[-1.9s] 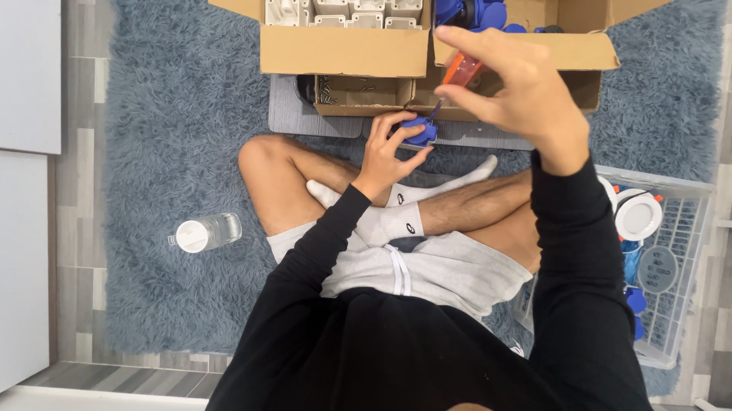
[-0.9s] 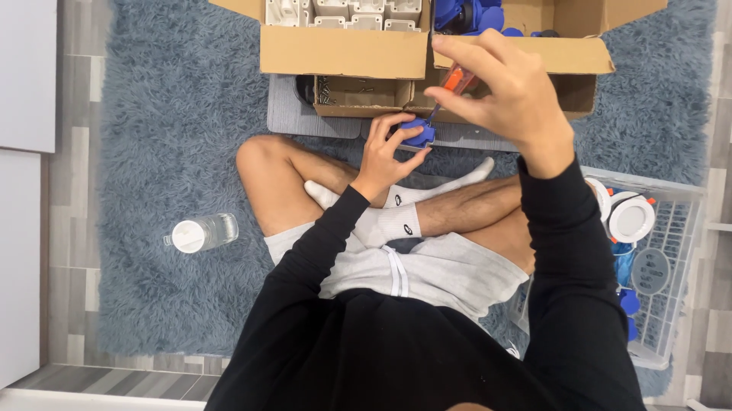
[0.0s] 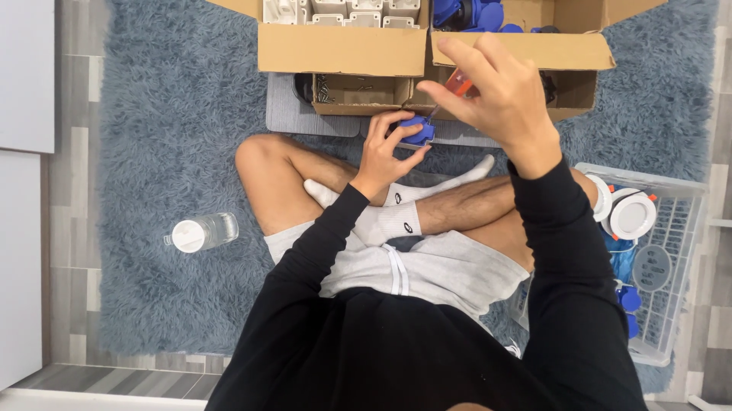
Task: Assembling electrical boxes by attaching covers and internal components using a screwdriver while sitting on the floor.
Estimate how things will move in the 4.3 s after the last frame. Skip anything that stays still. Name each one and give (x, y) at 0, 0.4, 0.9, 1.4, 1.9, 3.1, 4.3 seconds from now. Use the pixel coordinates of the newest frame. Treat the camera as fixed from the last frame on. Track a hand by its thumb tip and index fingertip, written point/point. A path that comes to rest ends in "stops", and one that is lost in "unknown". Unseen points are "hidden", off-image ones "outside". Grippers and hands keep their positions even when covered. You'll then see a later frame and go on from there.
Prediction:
orange-handled screwdriver: (454, 87) (456, 89) (449, 89) (450, 86) (453, 91) (449, 88) (415, 89)
right hand: (425, 78)/(443, 40) (463, 102)/(441, 39) (426, 85)/(439, 40) (432, 87)/(437, 46) (454, 106)/(437, 50) (438, 93)/(442, 46) (418, 96)/(441, 73)

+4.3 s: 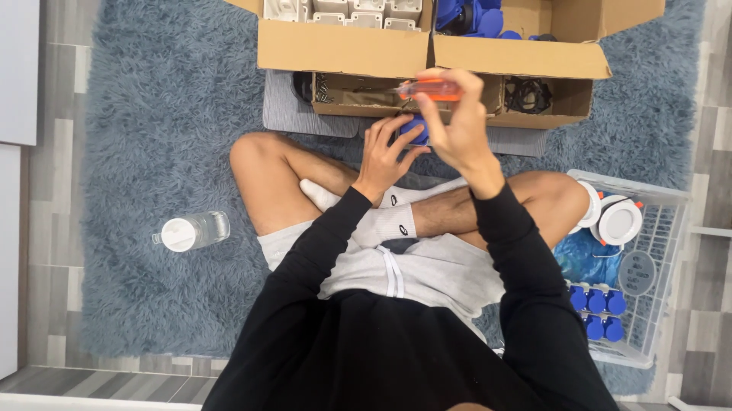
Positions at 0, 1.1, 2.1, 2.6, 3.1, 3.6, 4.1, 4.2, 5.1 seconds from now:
orange-handled screwdriver: (419, 89) (451, 92) (477, 102) (473, 110) (475, 114) (497, 113) (513, 118) (522, 118) (518, 123)
small metal screw: hidden hidden (374, 98) (370, 105) (371, 115) (384, 129) (402, 141) (397, 143) (402, 148)
left hand: (427, 148)/(422, 127) (373, 112)/(363, 86) (365, 101)/(370, 93) (361, 106)/(362, 98) (364, 114)/(365, 107) (384, 139)/(379, 132) (402, 154)/(398, 141) (409, 162)/(403, 141) (507, 357)/(514, 404)
right hand: (421, 97)/(445, 74) (467, 89)/(501, 61) (528, 101)/(560, 82) (524, 112)/(554, 93) (514, 117)/(557, 93) (533, 110)/(589, 75) (546, 111)/(626, 79) (559, 112)/(636, 81) (558, 115)/(628, 84)

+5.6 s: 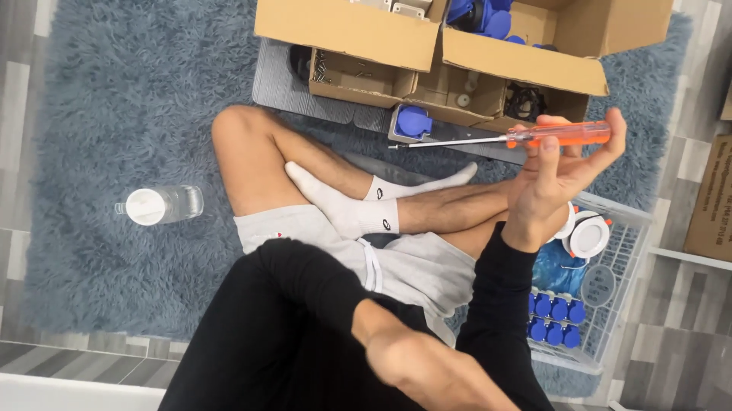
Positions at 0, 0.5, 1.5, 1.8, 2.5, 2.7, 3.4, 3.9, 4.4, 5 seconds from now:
orange-handled screwdriver: (512, 137) (517, 147) (536, 145) (524, 144) (493, 134) (489, 134) (481, 129) (483, 123) (482, 117) (485, 125)
small metal screw: (393, 147) (399, 155) (428, 146) (443, 149) (430, 145) (430, 148) (431, 146) (432, 146) stops
right hand: (549, 137)/(617, 117) (552, 147)/(620, 125) (561, 143)/(647, 126) (538, 144)/(619, 123) (495, 137)/(553, 105) (492, 138)/(543, 105) (493, 139)/(527, 92) (458, 111)/(511, 75) (468, 122)/(499, 72) (485, 139)/(500, 74)

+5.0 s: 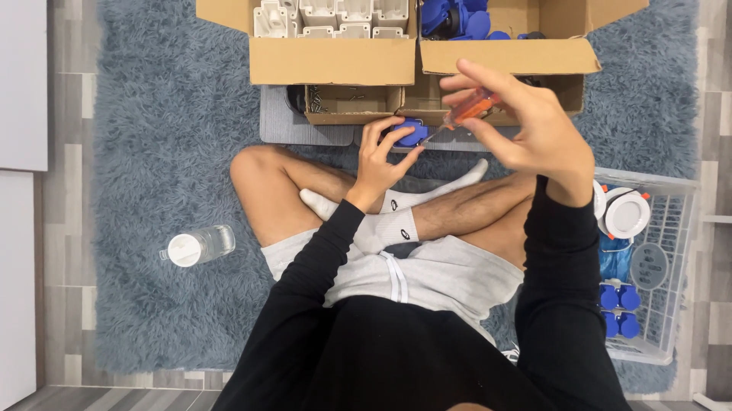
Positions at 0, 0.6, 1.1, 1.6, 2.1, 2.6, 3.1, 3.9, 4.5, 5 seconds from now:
orange-handled screwdriver: (461, 113) (458, 111) (457, 111) (454, 115) (458, 112) (453, 113) (452, 113) (452, 117) (446, 125) (446, 119)
right hand: (468, 126)/(461, 63) (445, 110)/(452, 62) (432, 109)/(451, 66) (464, 128)/(450, 62) (434, 91)/(455, 63) (454, 127)/(446, 69) (421, 98)/(450, 65) (428, 116)/(444, 77) (452, 138)/(437, 90) (431, 125)/(439, 87)

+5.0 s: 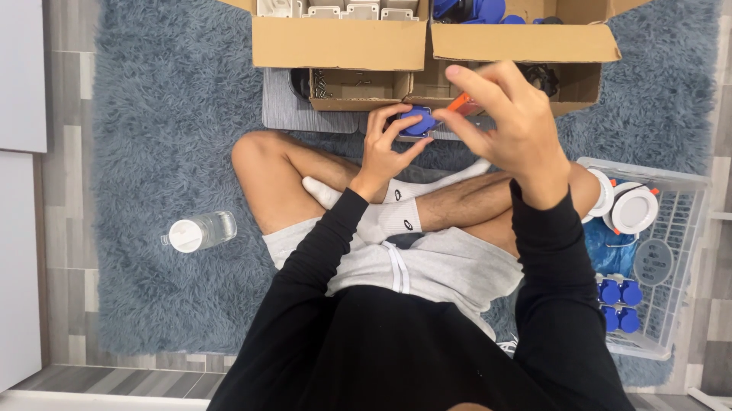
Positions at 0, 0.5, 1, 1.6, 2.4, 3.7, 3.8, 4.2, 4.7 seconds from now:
orange-handled screwdriver: (457, 106) (458, 109) (465, 100) (418, 87) (439, 88) (465, 151) stops
left hand: (428, 139)/(420, 118) (429, 139)/(420, 118) (428, 140)/(420, 120) (428, 140)/(419, 120) (420, 139)/(410, 120) (366, 145)/(365, 137) (362, 144)/(359, 134) (361, 146)/(357, 140) (360, 147)/(362, 143)
right hand: (441, 113)/(452, 72) (452, 124)/(453, 82) (456, 96)/(489, 51) (423, 93)/(445, 73) (444, 95)/(475, 82) (505, 156)/(531, 144) stops

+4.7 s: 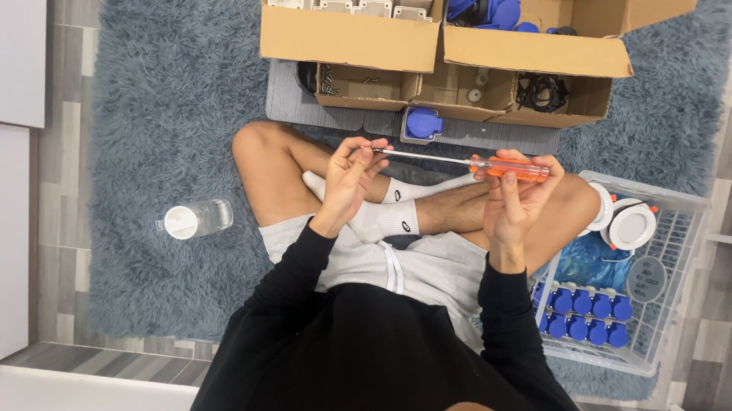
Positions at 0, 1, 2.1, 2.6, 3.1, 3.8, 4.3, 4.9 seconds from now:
orange-handled screwdriver: (475, 163) (440, 164) (374, 104) (414, 116) (419, 113) (423, 110) stops
left hand: (365, 146)/(368, 142) (428, 188)/(429, 153) (388, 116)/(352, 82) (441, 132)/(426, 91) (425, 122)/(442, 93) (437, 124)/(443, 88) (438, 124)/(442, 84) (431, 121)/(445, 83)
right hand: (514, 172)/(542, 161) (426, 171)/(460, 131) (421, 148)/(432, 127) stops

